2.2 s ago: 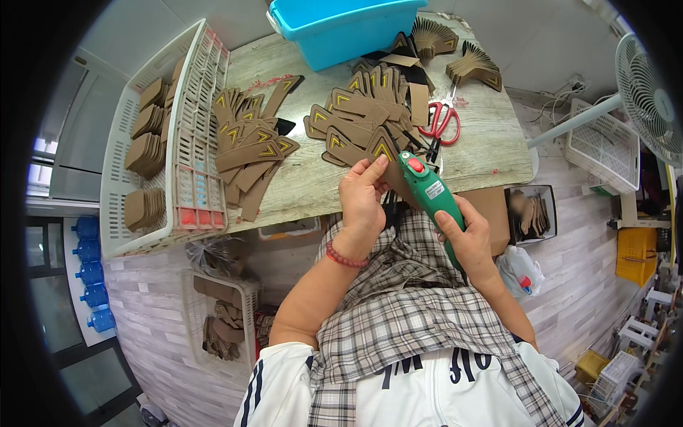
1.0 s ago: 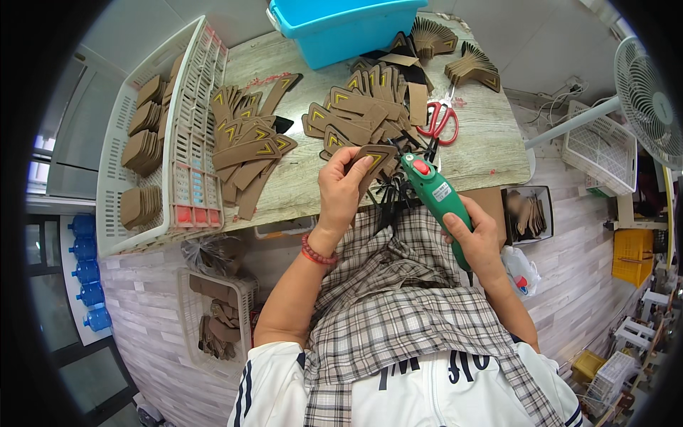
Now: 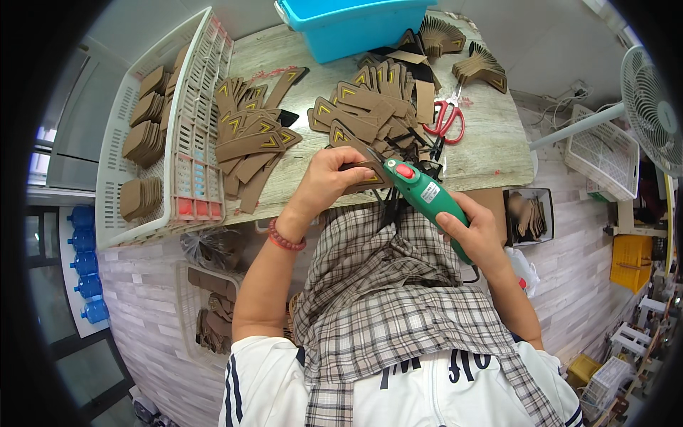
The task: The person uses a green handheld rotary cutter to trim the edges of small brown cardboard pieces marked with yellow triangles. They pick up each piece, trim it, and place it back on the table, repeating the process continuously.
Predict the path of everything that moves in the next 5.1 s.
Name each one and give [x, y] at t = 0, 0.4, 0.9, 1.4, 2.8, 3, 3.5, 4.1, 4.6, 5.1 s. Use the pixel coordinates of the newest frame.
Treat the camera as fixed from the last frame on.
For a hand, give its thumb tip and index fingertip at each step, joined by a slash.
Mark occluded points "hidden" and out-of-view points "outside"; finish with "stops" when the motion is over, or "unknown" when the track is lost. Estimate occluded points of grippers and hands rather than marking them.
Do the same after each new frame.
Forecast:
green handheld rotary cutter: [429, 199] [439, 193] [446, 186] [438, 189] [445, 190] [444, 195] [439, 201] [439, 194] [434, 189] [435, 177]
brown piece with yellow triangle: [357, 179] [259, 144] stops
brown piece with yellow triangle: [354, 145] [354, 145] [370, 134] [393, 150] [371, 166] [365, 161] [359, 162] [283, 155] [238, 153] [238, 153]
brown piece with yellow triangle: hidden [343, 118] [343, 118] [343, 118] [343, 118] [343, 118] [343, 118] [343, 118] [347, 118] [383, 140]
left hand: [370, 173]/[368, 174] [313, 141]/[295, 129] [360, 142]/[360, 133] [369, 135]/[371, 132] [370, 146]/[373, 144] [367, 147]/[369, 145] [366, 156]/[365, 153] [268, 115]/[254, 102] [332, 112]/[317, 106] [359, 118]/[362, 116]
right hand: [437, 217]/[436, 199] [446, 211]/[444, 198] [451, 207]/[449, 192] [442, 208]/[442, 192] [450, 210]/[449, 193] [449, 215]/[449, 196] [447, 221]/[446, 199] [446, 212]/[445, 197] [440, 208]/[439, 195] [440, 196]/[443, 181]

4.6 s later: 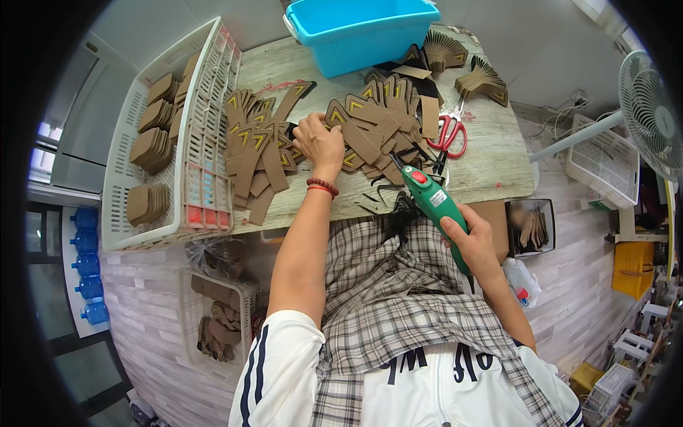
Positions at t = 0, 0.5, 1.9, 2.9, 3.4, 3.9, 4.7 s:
brown piece with yellow triangle: [353, 133] [390, 157] [383, 189] [367, 172] [363, 191] [266, 164] [266, 164]
brown piece with yellow triangle: hidden [345, 134] [345, 134] [345, 134] [345, 134] [352, 137] [393, 155]
left hand: [338, 126]/[324, 120] [366, 134]/[368, 132] [381, 159]/[385, 155] [375, 162]/[373, 160] [379, 179]/[376, 180] [348, 138]/[320, 136] [369, 134]/[371, 132]
right hand: [442, 221]/[441, 209] [442, 209]/[445, 195] [450, 215]/[450, 198] [455, 230]/[454, 208] [442, 225]/[442, 204] [446, 221]/[445, 209] [444, 213]/[446, 196]

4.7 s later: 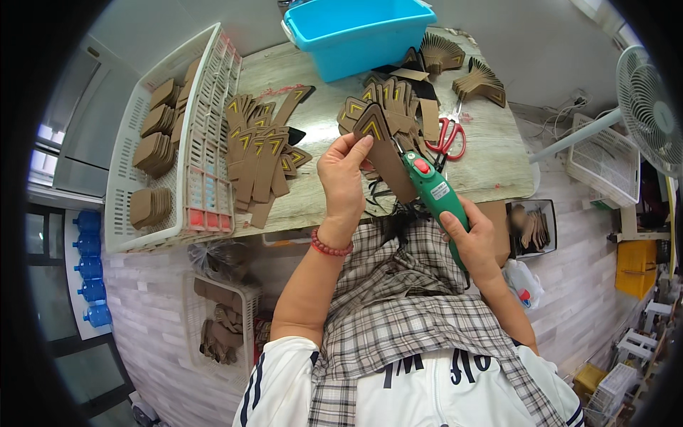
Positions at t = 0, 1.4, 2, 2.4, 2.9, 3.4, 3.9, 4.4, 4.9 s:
green handheld rotary cutter: [438, 195] [449, 197] [449, 205] [448, 209] [447, 210] [442, 210] [454, 195] [448, 201] [427, 212]
brown piece with yellow triangle: [387, 157] [384, 188] [368, 170] [365, 171] [366, 172] [367, 184] [305, 177] [255, 173] [255, 173]
brown piece with yellow triangle: hidden [370, 143] [370, 143] [370, 143] [370, 143] [370, 143] [370, 143] [378, 177] [365, 172]
left hand: [367, 137]/[369, 134] [382, 163]/[388, 159] [372, 159]/[373, 159] [372, 162]/[371, 157] [373, 164]/[371, 161] [378, 175]/[377, 174] [298, 146]/[285, 122] [352, 187]/[351, 181] [345, 154]/[345, 144]
right hand: [442, 214]/[444, 198] [454, 217]/[453, 198] [456, 226]/[454, 205] [457, 228]/[455, 208] [455, 231]/[455, 211] [450, 230]/[448, 210] [460, 212]/[457, 200] [456, 222]/[453, 207] [432, 232]/[434, 213]

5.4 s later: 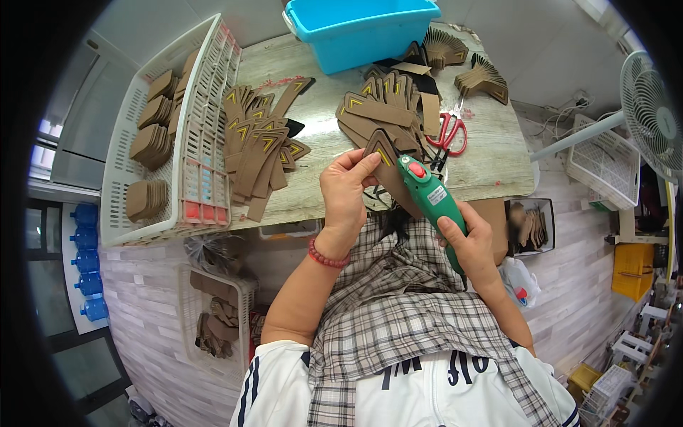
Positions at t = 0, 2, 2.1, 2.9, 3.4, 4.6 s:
green handheld rotary cutter: [434, 200] [432, 213] [431, 213] [443, 203] [452, 182] [444, 184]
brown piece with yellow triangle: [394, 176] [354, 191] [354, 192] [263, 181] stops
brown piece with yellow triangle: [379, 111] [379, 111] [379, 111] [382, 112] [382, 111] [407, 180]
left hand: [374, 154]/[376, 151] [375, 186]/[373, 180] [375, 188]/[374, 181] [369, 111]/[346, 99] [365, 101]/[359, 96] [394, 155]/[397, 155]
right hand: [440, 220]/[439, 202] [441, 235]/[440, 213] [440, 235]/[439, 212] [449, 221]/[448, 209] [455, 202]/[455, 187] [448, 204]/[449, 186]

